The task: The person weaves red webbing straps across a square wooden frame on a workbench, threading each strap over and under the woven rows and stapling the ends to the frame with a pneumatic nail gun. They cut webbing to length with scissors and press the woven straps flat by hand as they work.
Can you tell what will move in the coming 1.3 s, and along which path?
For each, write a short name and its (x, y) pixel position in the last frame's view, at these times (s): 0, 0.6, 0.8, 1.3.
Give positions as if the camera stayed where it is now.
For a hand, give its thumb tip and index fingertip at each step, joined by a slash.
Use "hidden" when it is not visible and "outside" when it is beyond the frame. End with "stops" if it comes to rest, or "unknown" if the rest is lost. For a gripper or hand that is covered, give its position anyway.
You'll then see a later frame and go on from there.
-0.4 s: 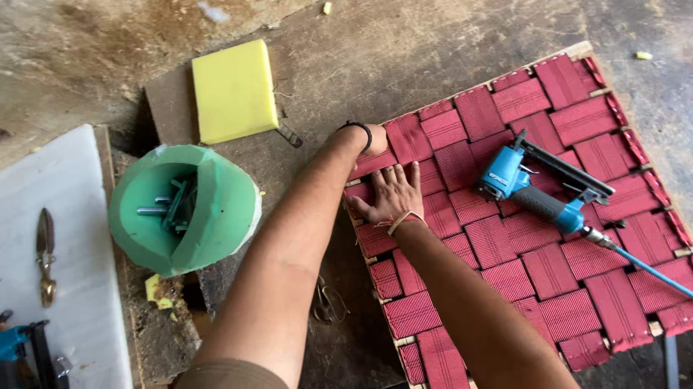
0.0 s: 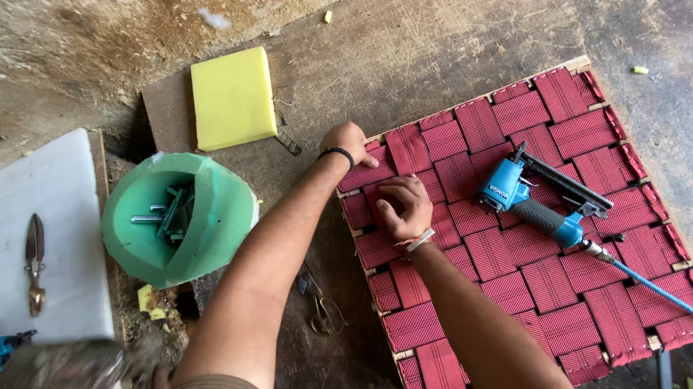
red webbing strap: (366, 151) (375, 141) (371, 144) (378, 149)
left hand: (375, 166)/(363, 151) (374, 142)/(368, 137) (373, 148)/(367, 137) (373, 151)/(369, 145)
right hand: (379, 205)/(382, 188) (393, 172)/(393, 153) (383, 146)/(373, 130) (384, 150)/(382, 139)

